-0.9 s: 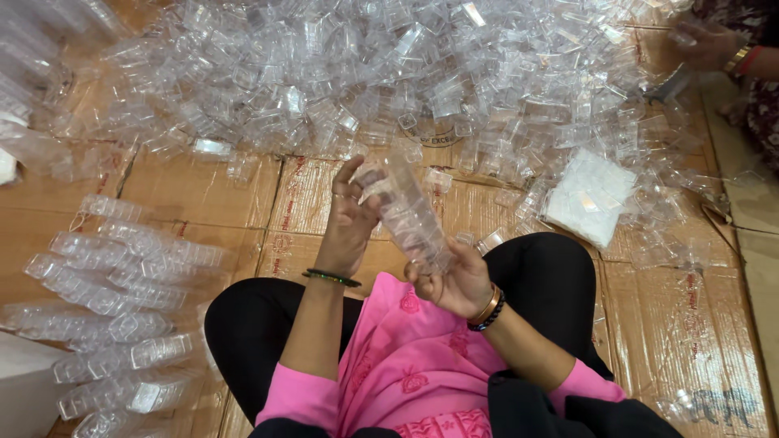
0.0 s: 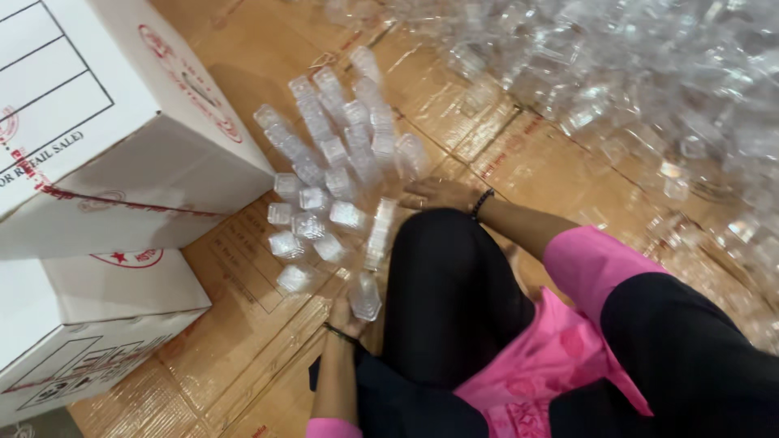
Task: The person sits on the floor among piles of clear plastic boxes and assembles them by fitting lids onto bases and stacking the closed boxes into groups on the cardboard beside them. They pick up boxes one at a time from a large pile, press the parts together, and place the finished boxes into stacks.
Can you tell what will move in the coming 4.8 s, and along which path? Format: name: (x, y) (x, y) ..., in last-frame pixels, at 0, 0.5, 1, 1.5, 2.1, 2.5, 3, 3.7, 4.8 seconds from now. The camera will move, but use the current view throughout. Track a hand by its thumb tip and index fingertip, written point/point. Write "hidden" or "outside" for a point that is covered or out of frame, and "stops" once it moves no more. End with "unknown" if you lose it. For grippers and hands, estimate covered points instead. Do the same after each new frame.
stack of clear plastic boxes: (364, 296) (363, 302) (358, 274) hidden hidden hidden hidden hidden hidden
stack of clear plastic boxes: (381, 231) (382, 255) (393, 228) (355, 235) hidden hidden hidden hidden hidden
bunch of loose clear plastic boxes: (584, 35) (584, 35) (584, 35) (584, 35) (584, 35) (568, 69) (648, 229) (600, 214) (628, 204)
left hand: (353, 278)/(365, 276) (353, 287)/(364, 284) (351, 266)/(366, 262) (346, 274)/(355, 274) outside (454, 51)/(474, 30) (600, 156)/(604, 144) (526, 140)/(513, 114) (517, 270)/(507, 255)
right hand: (420, 213)/(399, 201) (405, 245)/(379, 233) (390, 242)/(391, 215) (469, 241)/(459, 239) (667, 16)/outside (627, 14)/outside (700, 154)/(733, 113) (492, 234)/(488, 211) (588, 292)/(599, 272)

